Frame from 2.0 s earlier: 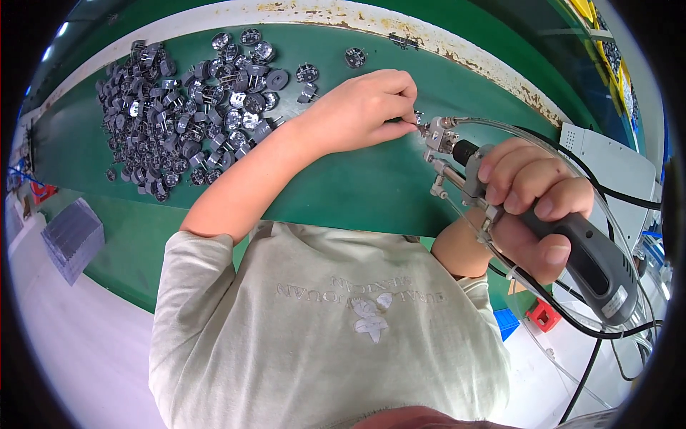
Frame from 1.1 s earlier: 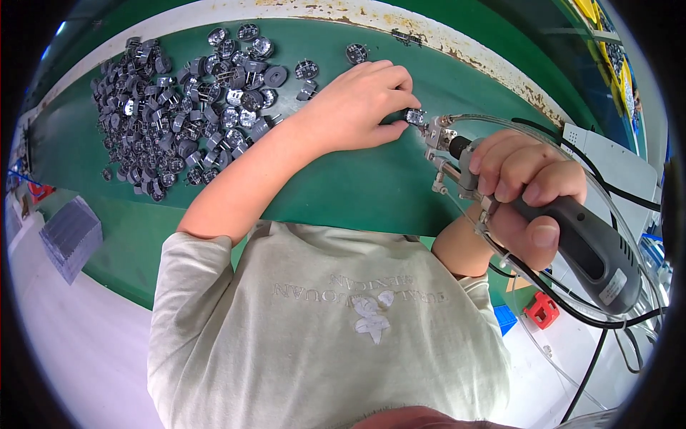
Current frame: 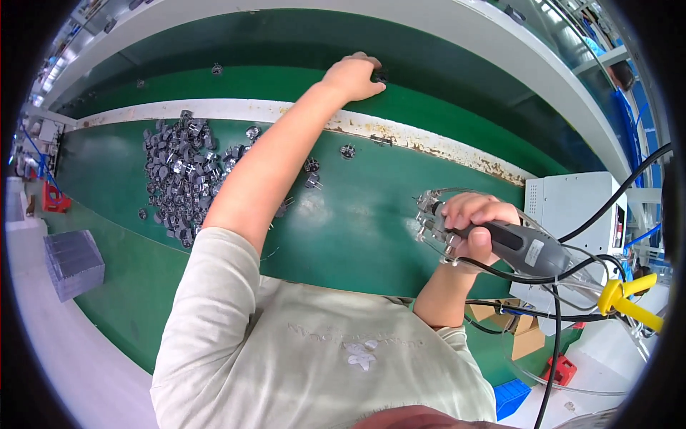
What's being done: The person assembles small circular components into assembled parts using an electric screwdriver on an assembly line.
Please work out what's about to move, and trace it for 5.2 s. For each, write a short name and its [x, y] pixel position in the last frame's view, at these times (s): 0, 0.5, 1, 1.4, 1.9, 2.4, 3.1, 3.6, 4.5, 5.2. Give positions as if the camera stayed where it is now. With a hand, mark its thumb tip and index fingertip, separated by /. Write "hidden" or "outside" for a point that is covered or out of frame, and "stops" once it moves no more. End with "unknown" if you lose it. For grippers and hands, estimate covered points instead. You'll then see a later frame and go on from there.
gray electric screwdriver: [508, 239] [503, 238] [488, 232] [483, 224] [490, 229] [483, 231] [477, 231] [475, 229] [463, 227] [495, 243]
small round black plug component: [347, 151] [385, 193] [389, 198] [389, 197] [389, 199] [392, 197] [389, 199] [390, 199] [387, 198] [378, 69]
left hand: [383, 90]/[380, 74] [377, 200]/[384, 180] [383, 210]/[389, 195] [384, 209]/[390, 194] [383, 209]/[390, 195] [383, 208]/[393, 192] [382, 207]/[392, 193] [381, 208]/[392, 193] [381, 208]/[391, 194] [377, 87]/[380, 70]
right hand: [470, 240]/[481, 216] [479, 251]/[484, 222] [476, 242]/[472, 217] [471, 237]/[467, 213] [459, 237]/[472, 217] [465, 242]/[470, 221] [464, 244]/[463, 222] [461, 242]/[462, 222] [419, 230]/[438, 214] [469, 256]/[477, 223]

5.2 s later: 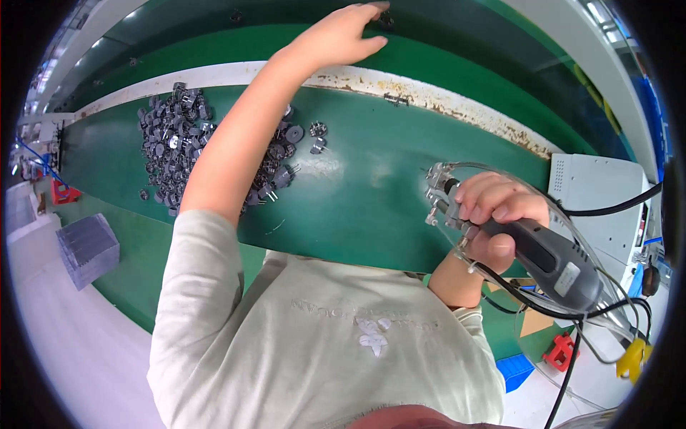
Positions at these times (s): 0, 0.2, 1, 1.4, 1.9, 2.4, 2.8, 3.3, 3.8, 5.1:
gray electric screwdriver: [523, 238] [527, 238] [524, 233] [515, 222] [512, 220] [501, 202] [523, 244] [503, 222] [491, 207] [513, 230]
small round black plug component: [318, 145] [321, 150] [391, 168] [400, 167] [400, 167] [400, 168] [397, 167] [398, 167] [398, 167] hidden
small round black plug component: [317, 130] [317, 130] [317, 130] [317, 130] [317, 130] [317, 130] [317, 130] [317, 130] [317, 130] [393, 163]
left hand: [384, 41]/[387, 22] [321, 147]/[334, 128] [390, 181]/[397, 158] [392, 178]/[399, 159] [392, 178]/[400, 160] [393, 177]/[398, 160] [392, 177]/[400, 158] [390, 177]/[402, 158] [389, 176]/[400, 159] [382, 173]/[389, 155]
right hand: [492, 253]/[504, 209] [506, 268]/[512, 214] [503, 263]/[510, 210] [500, 238]/[495, 202] [499, 234]/[494, 199] [459, 187]/[474, 182] [508, 271]/[514, 221] [477, 230]/[486, 204] [426, 196]/[450, 186] [487, 248]/[494, 207]

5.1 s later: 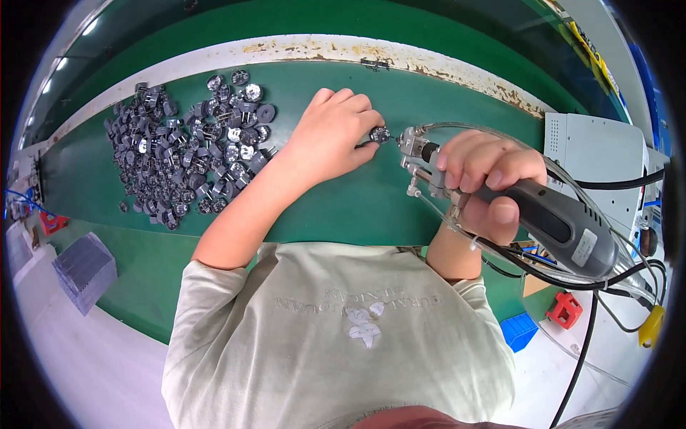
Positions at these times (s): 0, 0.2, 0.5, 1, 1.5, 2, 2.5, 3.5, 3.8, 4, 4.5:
gray electric screwdriver: [525, 205] [523, 197] [518, 191] [516, 190] [522, 197] [512, 200] [497, 196] [529, 205] [524, 198] [528, 202] [533, 201]
small round black plug component: [379, 134] [382, 135] [384, 138] [384, 137] [383, 140] [383, 137] [383, 135] outside outside hidden hidden
small round black plug component: hidden hidden hidden hidden hidden hidden hidden hidden [309, 105] [358, 123] [390, 137]
round gray plug component: [265, 113] [265, 113] [265, 113] [265, 113] [265, 113] [265, 113] [265, 113] [295, 115] [304, 116] [340, 134] hidden
left hand: [368, 145]/[373, 124] [374, 146]/[378, 126] [375, 150]/[384, 130] [375, 150]/[384, 130] [374, 150]/[382, 131] [375, 148]/[385, 129] [375, 145]/[385, 127] [274, 93]/[271, 54] [309, 123]/[318, 89] [350, 139]/[361, 102] [379, 149]/[385, 128]
right hand: [498, 228]/[500, 178] [504, 208]/[500, 172] [495, 209]/[499, 170] [497, 203]/[493, 169] [481, 200]/[495, 168] [495, 227]/[492, 182] [466, 199]/[468, 173] [510, 235]/[508, 174] [502, 232]/[498, 167] [506, 233]/[503, 170] [511, 231]/[510, 176]

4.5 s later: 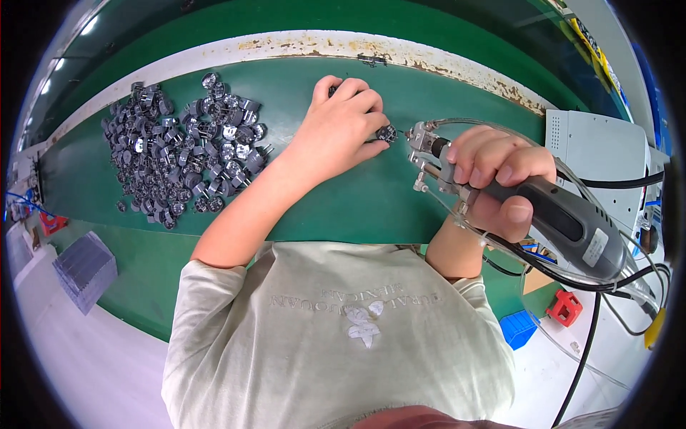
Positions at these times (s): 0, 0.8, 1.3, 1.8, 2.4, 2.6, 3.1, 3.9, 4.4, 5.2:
gray electric screwdriver: [532, 202] [523, 192] [517, 189] [507, 153] [524, 192] [512, 182] [500, 180] [549, 233] [544, 203] [526, 184]
small round black plug component: [386, 134] [386, 136] [387, 135] [387, 134] [386, 137] [386, 137] [387, 138] [385, 141] outside hidden
small round black plug component: [334, 91] [331, 93] [331, 93] [331, 93] [331, 93] [331, 93] [331, 93] [331, 93] [331, 93] [375, 124]
right hand: [509, 233]/[508, 175] [510, 215]/[497, 169] [504, 215]/[492, 168] [446, 140]/[463, 134] [509, 217]/[506, 170] [493, 209]/[491, 166] [482, 209]/[482, 165] [520, 287]/[523, 204] [524, 226]/[519, 166] [503, 205]/[504, 162]

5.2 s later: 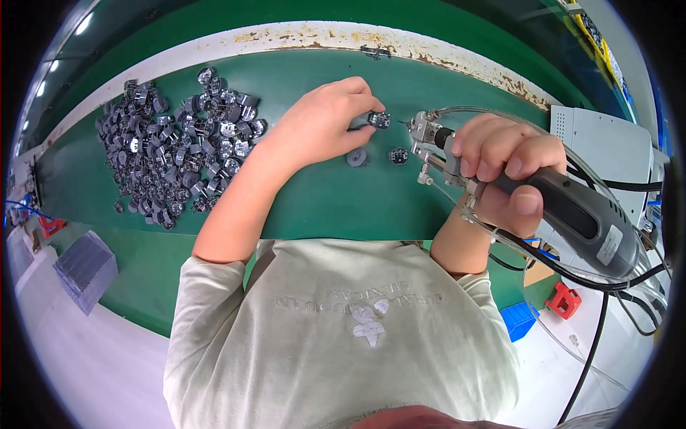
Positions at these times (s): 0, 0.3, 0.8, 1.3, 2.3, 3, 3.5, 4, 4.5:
gray electric screwdriver: [540, 193] [534, 188] [526, 173] [551, 229] [513, 177] [535, 209] [543, 214] [548, 213] [525, 187]
left hand: [371, 133]/[377, 111] [374, 132]/[381, 113] [374, 131]/[381, 112] [374, 132]/[381, 113] [375, 134]/[384, 113] [380, 133]/[375, 125] unknown
right hand: [517, 215]/[517, 168] [522, 210]/[509, 164] [490, 175]/[491, 149] [530, 260]/[528, 190] [491, 193]/[480, 155] [540, 248]/[519, 191] [549, 259]/[529, 200] [565, 277]/[544, 201] [507, 218]/[502, 166]

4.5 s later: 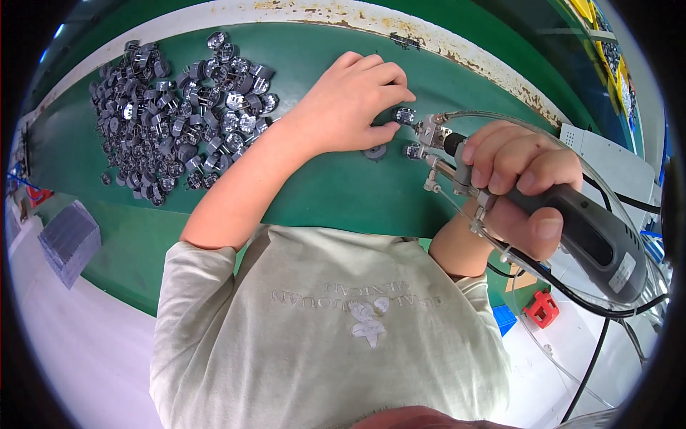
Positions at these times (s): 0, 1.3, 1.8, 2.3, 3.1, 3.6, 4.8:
gray electric screwdriver: [553, 208] hidden [545, 209] [558, 227] [579, 258] [585, 229] [561, 216]
small round black plug component: [413, 151] [413, 151] [413, 151] [413, 151] [413, 151] [413, 151] [404, 123]

